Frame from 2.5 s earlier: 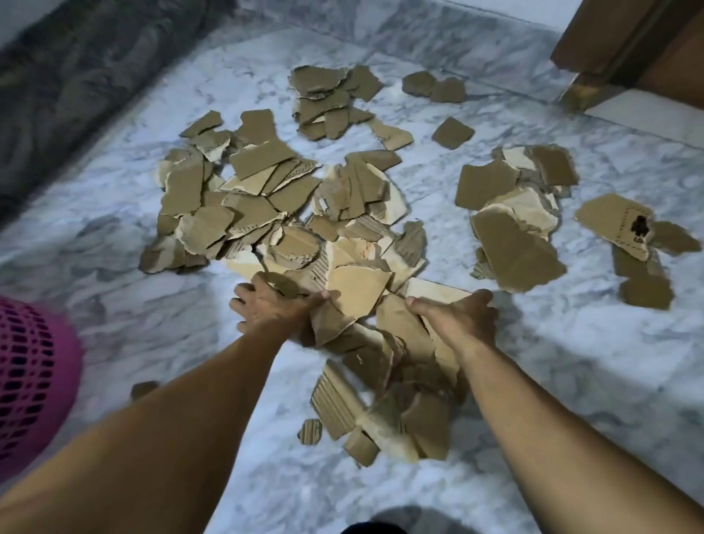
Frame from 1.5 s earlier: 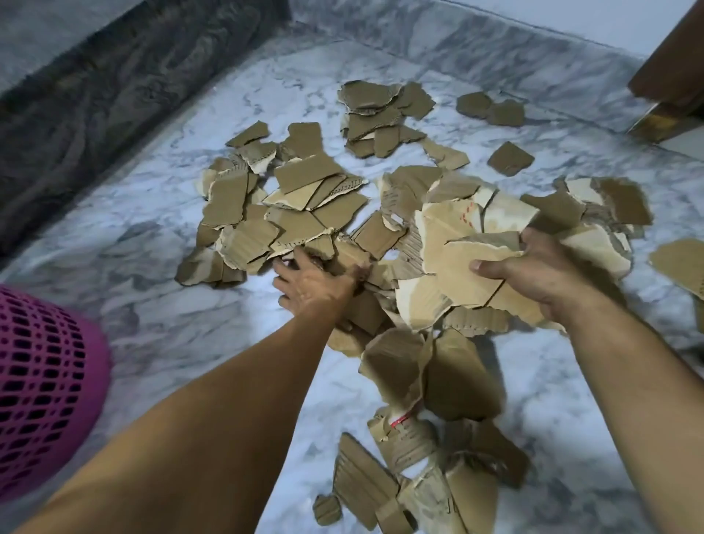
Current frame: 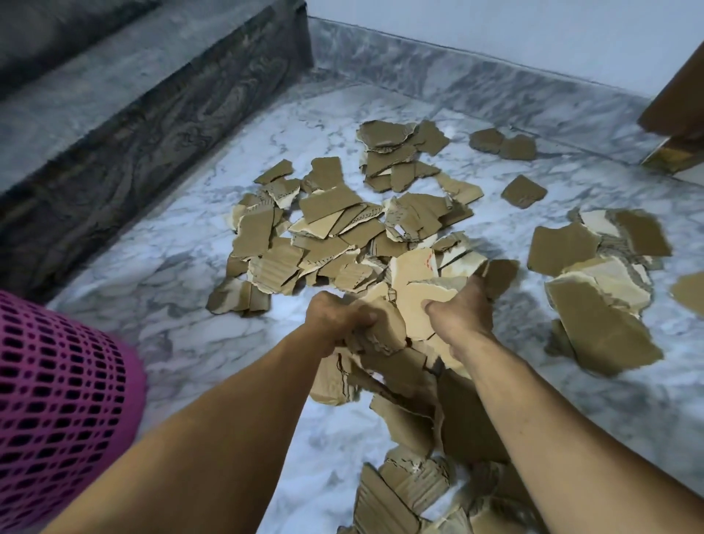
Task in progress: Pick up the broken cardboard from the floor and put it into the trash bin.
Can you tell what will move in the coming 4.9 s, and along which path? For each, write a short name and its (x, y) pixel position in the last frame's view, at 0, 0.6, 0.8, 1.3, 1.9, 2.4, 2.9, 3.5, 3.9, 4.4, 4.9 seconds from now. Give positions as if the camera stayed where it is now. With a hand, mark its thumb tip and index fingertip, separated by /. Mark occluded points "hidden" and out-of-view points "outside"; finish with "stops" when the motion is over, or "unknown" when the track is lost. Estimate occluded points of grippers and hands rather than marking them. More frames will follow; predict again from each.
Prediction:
bunch of large pale cardboard pieces: (429, 288) (415, 309) (411, 305) (348, 214) outside outside outside outside hidden hidden hidden
bunch of brown cardboard scraps: (372, 325) (353, 358) (353, 359) (243, 286) outside outside hidden hidden hidden hidden hidden
bunch of creased cardboard pieces: (456, 462) (456, 462) (456, 462) (456, 462) (456, 462) (456, 462) (456, 462) (456, 462) (460, 480) (465, 433) (458, 424)
pointed cardboard piece with scraps: hidden hidden hidden hidden hidden hidden (352, 451) (352, 451) (392, 458) (398, 408) (397, 412)
left hand: (376, 317)/(360, 315) (365, 379)/(315, 353) (362, 381)/(330, 361) (250, 293)/(235, 283) outside outside outside (273, 481)/(259, 413) outside/(399, 422) (385, 460)/(377, 382) (411, 449)/(383, 398)
right hand: (428, 299)/(466, 279) (426, 324)/(456, 291) (418, 324)/(447, 292) (352, 235)/(393, 193) outside outside outside (427, 502)/(443, 453) outside/(488, 447) (469, 474)/(483, 382) (456, 446)/(481, 375)

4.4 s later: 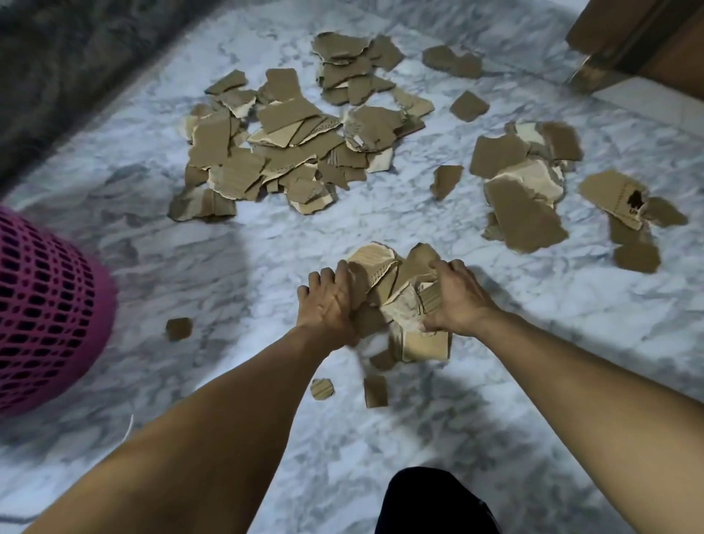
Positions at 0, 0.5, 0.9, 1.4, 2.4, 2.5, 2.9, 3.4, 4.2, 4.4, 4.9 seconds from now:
bunch of creased cardboard pieces: (416, 303) (410, 297) (389, 262) (369, 277) (359, 272) (381, 277) (366, 328) (434, 303) (414, 347) (432, 316) (377, 316)
pointed cardboard piece with scraps: (361, 286) (360, 291) (315, 289) (212, 287) (295, 300) (314, 304) (315, 324) (358, 349) (353, 328) (372, 333) (300, 316)
left hand: (350, 328)/(342, 268) (372, 317)/(347, 282) (310, 313)/(295, 289) (232, 327)/(200, 296) (286, 331)/(279, 315) (302, 341)/(295, 320) (332, 391)/(303, 346) (344, 389)/(333, 352) (360, 363)/(349, 350) (401, 380)/(362, 357) (300, 355)/(297, 337)
right hand: (419, 328)/(431, 262) (408, 310)/(429, 258) (383, 258)/(387, 244) (361, 290)/(385, 246) (356, 275)/(368, 264) (374, 280)/(388, 267) (352, 343)/(368, 297) (423, 315)/(435, 295) (416, 359)/(413, 327) (426, 327)/(429, 305) (380, 332)/(383, 312)

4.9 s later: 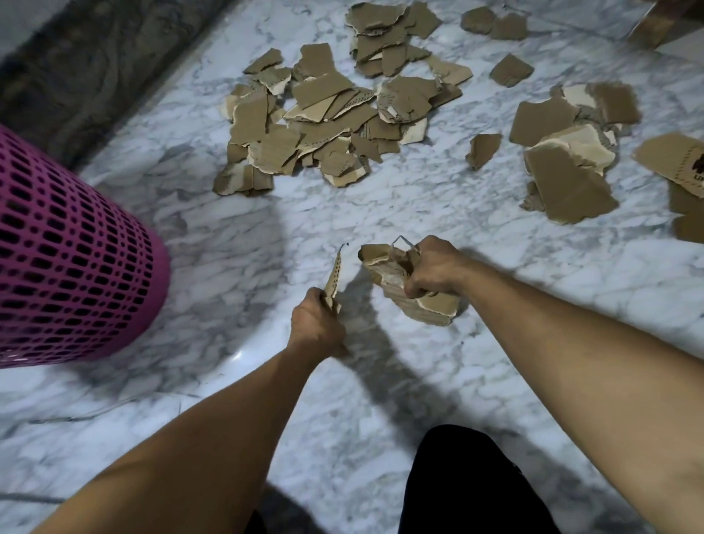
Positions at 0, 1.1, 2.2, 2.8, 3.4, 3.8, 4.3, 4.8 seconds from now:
bunch of creased cardboard pieces: (407, 284) (419, 270) (444, 269) (448, 276) (465, 278) (468, 275) (347, 136) outside
pointed cardboard piece with scraps: (332, 283) (294, 288) (356, 313) (377, 324) (403, 265) (403, 260) (165, 39) outside
left hand: (333, 319)/(329, 303) (294, 322)/(288, 308) (344, 340)/(342, 333) (361, 341)/(359, 332) (390, 286)/(385, 280) (385, 280)/(382, 273) (148, 98)/(150, 91) outside
right hand: (410, 299)/(413, 280) (411, 284)/(420, 268) (432, 282)/(442, 267) (438, 288)/(446, 271) (454, 288)/(462, 275) (455, 286)/(465, 272) (311, 151)/(327, 115) outside

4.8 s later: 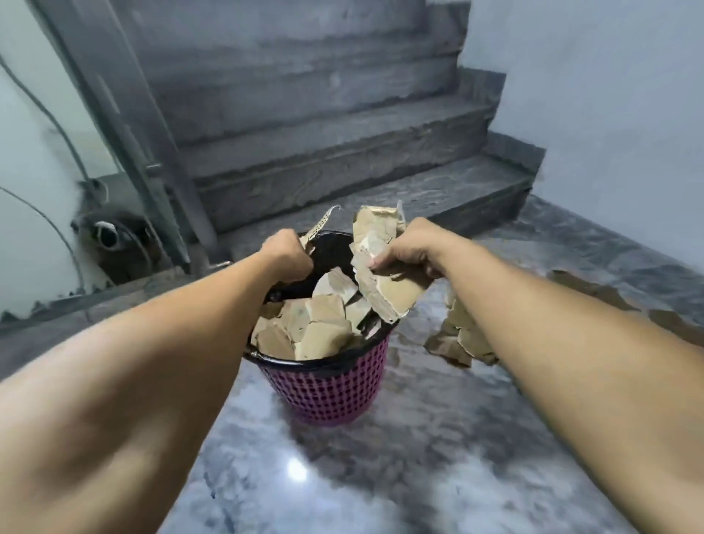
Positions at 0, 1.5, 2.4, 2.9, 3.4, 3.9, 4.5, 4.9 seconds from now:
pink trash bin with black liner: (321, 336) (353, 286) (361, 303) stops
bunch of tan torn cardboard pieces: (584, 350) (584, 350) (584, 350) (584, 350) (581, 357) (555, 349) (548, 347) (547, 349)
left hand: (302, 268)/(298, 264) (349, 260)/(323, 258) (493, 294)/(481, 291) (482, 379)/(452, 319) (494, 378)/(451, 321) (483, 369)/(452, 311) (485, 371)/(442, 317) (493, 338)/(447, 317)
right hand: (370, 275)/(381, 263) (420, 268)/(418, 270) (517, 317)/(518, 320) (556, 372)/(571, 358) (575, 331)/(621, 340) (543, 333)/(577, 328) (537, 335)/(564, 327) (536, 334)/(565, 329)

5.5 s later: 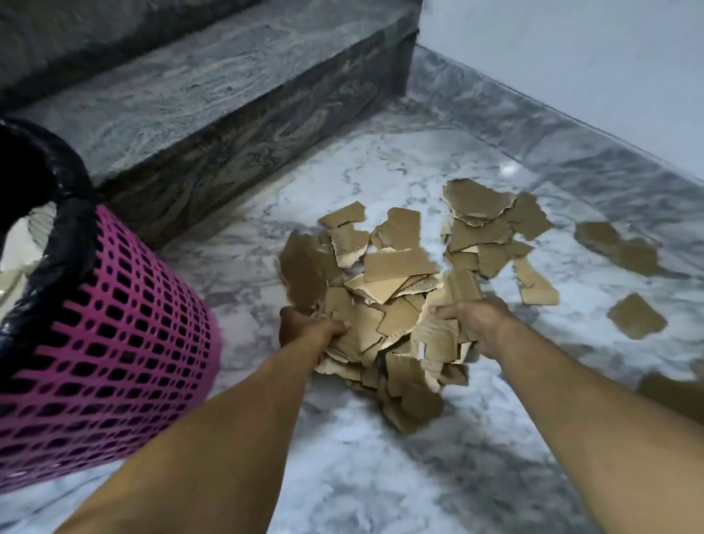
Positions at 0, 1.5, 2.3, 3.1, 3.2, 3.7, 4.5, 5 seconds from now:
stack of flat brown cardboard pieces: (324, 297) (96, 148) outside outside outside hidden hidden hidden
bunch of tan torn cardboard pieces: (440, 319) (276, 121) outside outside outside hidden hidden hidden
bunch of cardboard scraps with red print: hidden (288, 279) (288, 279) (288, 279) (288, 279) (301, 277) (306, 275) (313, 258)
bunch of small corrugated cardboard scraps: (412, 399) (412, 399) (412, 399) (412, 399) (412, 399) (419, 394) (406, 271) (390, 267)
left hand: (355, 321)/(311, 314) outside outside (344, 303)/(338, 284) (350, 333)/(343, 306) (315, 312)/(296, 289) (319, 260)/(259, 259) (347, 308)/(327, 226)
right hand: (427, 320)/(442, 317) (277, 112)/(314, 118) (13, 190)/(25, 174) (451, 366)/(457, 335) (450, 397)/(448, 335) (427, 433)/(392, 343) (402, 294)/(407, 245) (400, 307)/(379, 225)

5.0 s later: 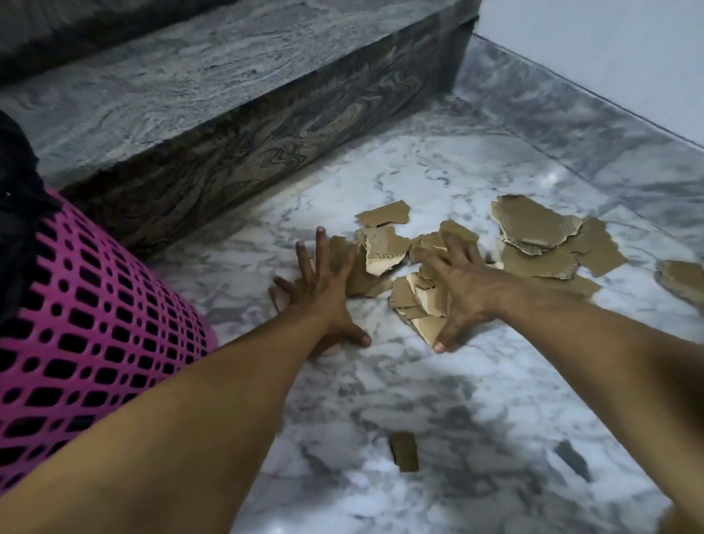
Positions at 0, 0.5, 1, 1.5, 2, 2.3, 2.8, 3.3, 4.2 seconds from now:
bunch of cardboard scraps with red print: (336, 281) (335, 305) (336, 302) (334, 321) (342, 323) (345, 323) (344, 329) (342, 331) (226, 176)
bunch of small corrugated cardboard scraps: (427, 299) (427, 305) (431, 302) (449, 279) (430, 308) (427, 307) (427, 308) (425, 335) (558, 157)
left hand: (370, 343)/(354, 241) (384, 323)/(372, 262) (330, 292)/(267, 331) (314, 310)/(288, 307) (347, 309)/(325, 302) (349, 309)/(326, 307) (349, 306)/(321, 304) (347, 313)/(328, 309) (247, 100)/(168, 100)
right hand: (436, 351)/(416, 245) (436, 356)/(410, 267) (404, 292)/(396, 249) (377, 321)/(345, 275) (393, 282)/(404, 248) (413, 364)/(417, 272) (421, 303)/(448, 295) (398, 340)/(424, 325) (568, 130)/(541, 191)

